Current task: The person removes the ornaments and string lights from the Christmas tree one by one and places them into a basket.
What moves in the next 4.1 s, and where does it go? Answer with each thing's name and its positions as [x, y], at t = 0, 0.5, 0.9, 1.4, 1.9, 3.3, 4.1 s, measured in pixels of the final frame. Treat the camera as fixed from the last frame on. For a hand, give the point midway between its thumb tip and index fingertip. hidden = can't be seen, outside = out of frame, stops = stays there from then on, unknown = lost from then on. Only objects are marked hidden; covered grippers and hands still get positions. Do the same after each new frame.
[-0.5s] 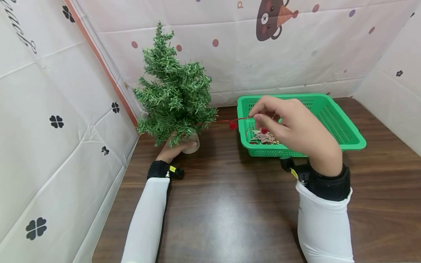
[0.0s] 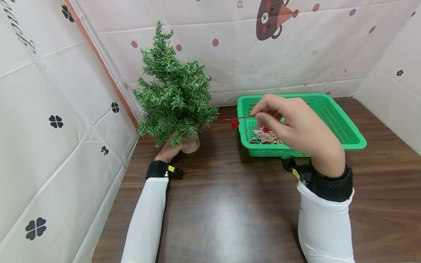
red string lights: [236, 121] [242, 121] [245, 124] [243, 135] [242, 151] [259, 106] [266, 103]
right hand: [259, 116] [265, 117] [266, 119] [263, 127] [265, 154] [280, 95] [290, 92]

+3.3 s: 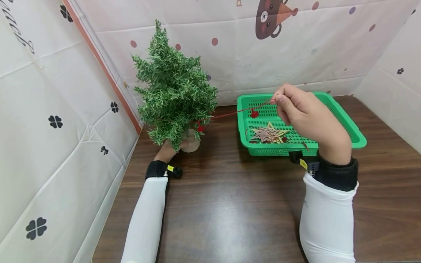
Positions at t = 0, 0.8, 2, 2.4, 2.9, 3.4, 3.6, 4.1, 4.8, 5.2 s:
red string lights: [254, 113] [260, 110] [237, 129] [234, 129] [213, 125] [210, 126] [211, 126] [217, 123] [216, 133] [216, 141]
right hand: [277, 103] [285, 100] [269, 131] [255, 125] [221, 129] [218, 128] [220, 129] [226, 123] [229, 137] [230, 146]

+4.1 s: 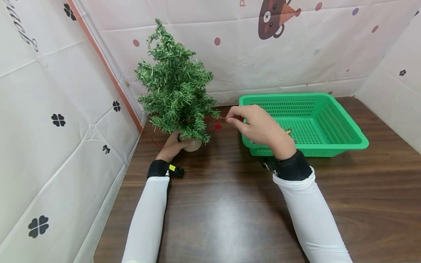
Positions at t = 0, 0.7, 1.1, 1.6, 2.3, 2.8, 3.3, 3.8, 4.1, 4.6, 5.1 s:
red string lights: [219, 123] [218, 133] [218, 141] [225, 131] [223, 134] [239, 130] [259, 121] [288, 106] [302, 102] [298, 131] [298, 124]
right hand: [229, 123] [231, 137] [232, 146] [239, 133] [238, 136] [252, 127] [274, 114] [299, 96] [315, 91] [353, 84] [348, 87]

